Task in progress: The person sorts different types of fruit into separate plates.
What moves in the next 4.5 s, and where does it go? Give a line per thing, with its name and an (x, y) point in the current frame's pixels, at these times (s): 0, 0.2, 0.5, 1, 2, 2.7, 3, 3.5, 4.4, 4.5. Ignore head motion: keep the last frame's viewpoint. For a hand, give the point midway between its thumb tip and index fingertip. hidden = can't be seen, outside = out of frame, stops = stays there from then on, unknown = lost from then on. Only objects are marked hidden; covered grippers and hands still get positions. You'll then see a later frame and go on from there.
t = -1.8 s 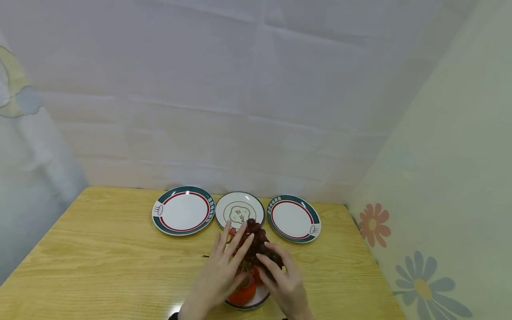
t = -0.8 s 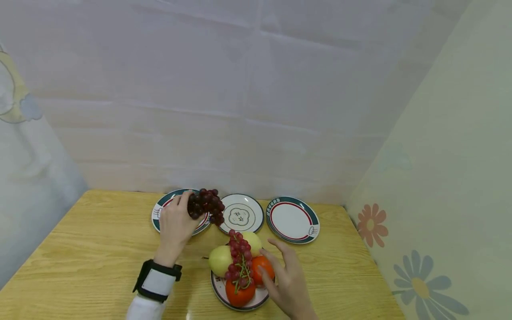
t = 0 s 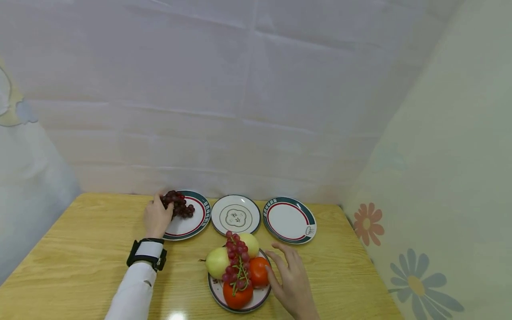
red grape bunch with green stem: (237, 260) (237, 260) (237, 260) (236, 259) (235, 259) (224, 238) (205, 211) (197, 209) (192, 212) (187, 217)
left hand: (170, 199) (172, 200) (176, 199) (200, 209) (238, 249) (228, 234) (207, 212) (197, 208) (211, 223) (217, 229)
right hand: (270, 261) (271, 263) (270, 262) (246, 264) (241, 267) (251, 255) (264, 255) (267, 255) (273, 267) (272, 269)

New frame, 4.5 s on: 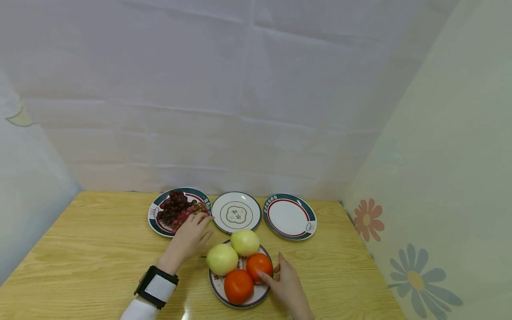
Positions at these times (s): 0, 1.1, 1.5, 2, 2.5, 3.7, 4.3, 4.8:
yellow pear: (222, 259) (223, 257) (229, 217) (228, 211) (225, 209) stops
yellow pear: (245, 243) (245, 243) (245, 243) (245, 243) (245, 243) (246, 240) (243, 217) (245, 218)
left hand: (218, 226) (230, 259) (236, 220) (234, 212) (233, 207) (252, 244) (252, 222) (246, 220)
right hand: (274, 266) (271, 281) stops

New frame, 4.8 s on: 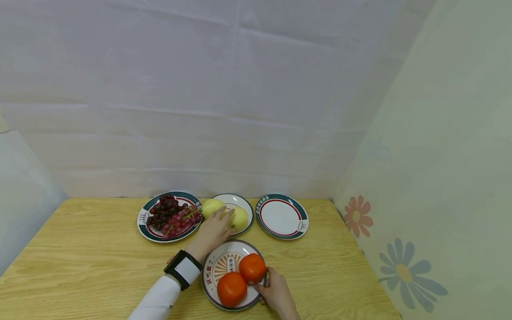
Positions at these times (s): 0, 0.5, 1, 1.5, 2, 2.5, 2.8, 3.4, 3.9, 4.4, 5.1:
red tomato: (252, 268) (252, 268) (251, 269) (254, 260) (278, 212) (292, 214) stops
red tomato: (232, 289) (232, 289) (232, 289) (232, 289) (232, 289) (232, 289) (232, 289) (232, 289) (232, 289) (231, 290) (270, 212)
left hand: (238, 222) (222, 244) (220, 252) stops
right hand: (263, 282) (264, 282) (254, 270) (254, 262) (280, 213) (296, 214) (295, 215) (262, 220) (233, 274) (230, 293) (272, 213)

